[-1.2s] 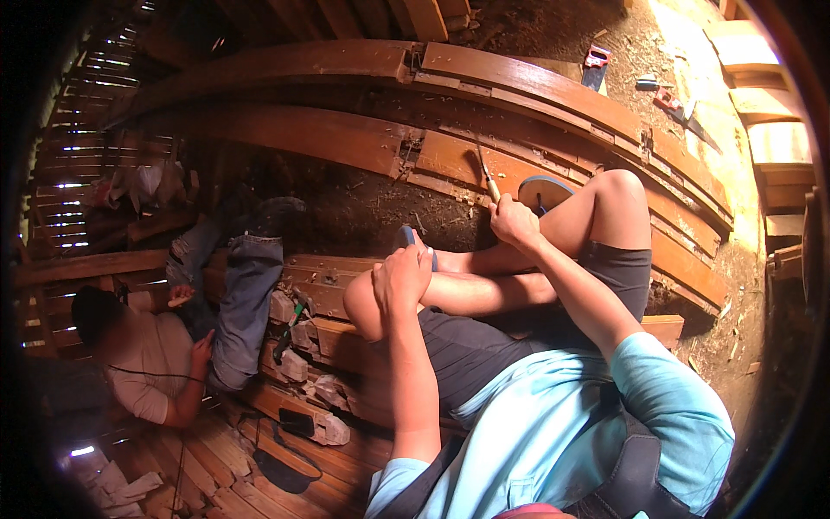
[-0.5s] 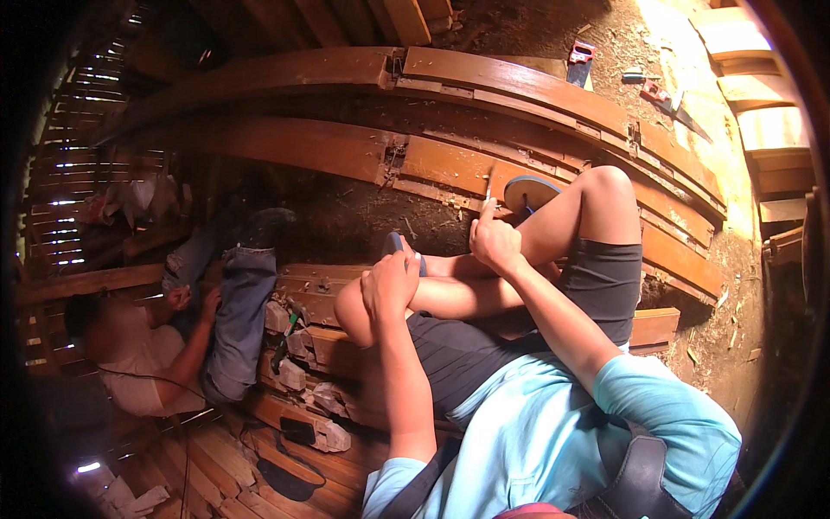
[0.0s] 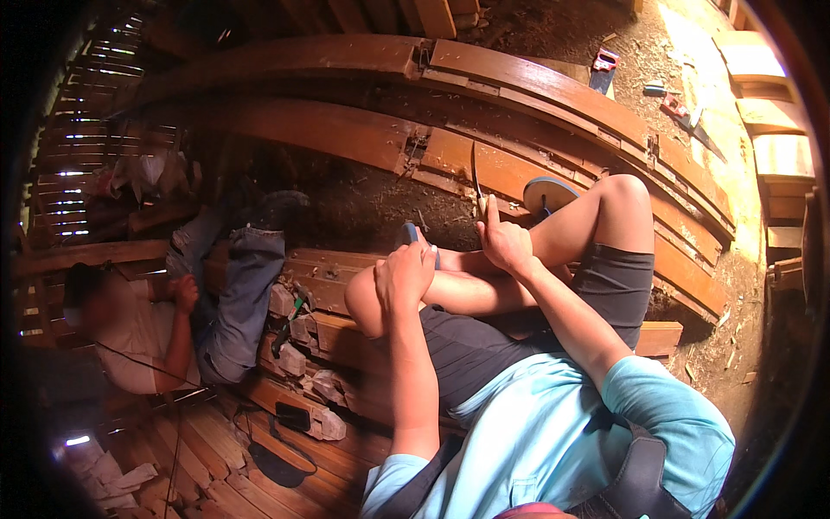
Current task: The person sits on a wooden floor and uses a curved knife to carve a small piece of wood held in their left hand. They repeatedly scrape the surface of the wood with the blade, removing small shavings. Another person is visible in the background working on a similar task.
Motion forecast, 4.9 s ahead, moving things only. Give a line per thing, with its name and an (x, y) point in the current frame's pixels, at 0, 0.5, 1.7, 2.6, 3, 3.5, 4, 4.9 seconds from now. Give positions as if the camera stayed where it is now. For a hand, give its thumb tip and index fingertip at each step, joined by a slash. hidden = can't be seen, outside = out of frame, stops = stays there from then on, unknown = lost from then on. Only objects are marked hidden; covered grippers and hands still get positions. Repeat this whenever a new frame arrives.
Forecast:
curved knife with pale handle: (477, 184) (474, 193) (467, 200) (469, 191) (475, 188) stops
left hand: (432, 249)/(419, 254) (430, 253)/(420, 257) (425, 259)/(416, 261) (438, 251)/(427, 256) (357, 240)/(374, 236) (268, 317)/(274, 308) (271, 302)/(279, 294) (205, 340)/(219, 323)
right hand: (482, 225)/(498, 196) (482, 222)/(491, 213) (474, 232)/(488, 231) (484, 226)/(498, 220) stops

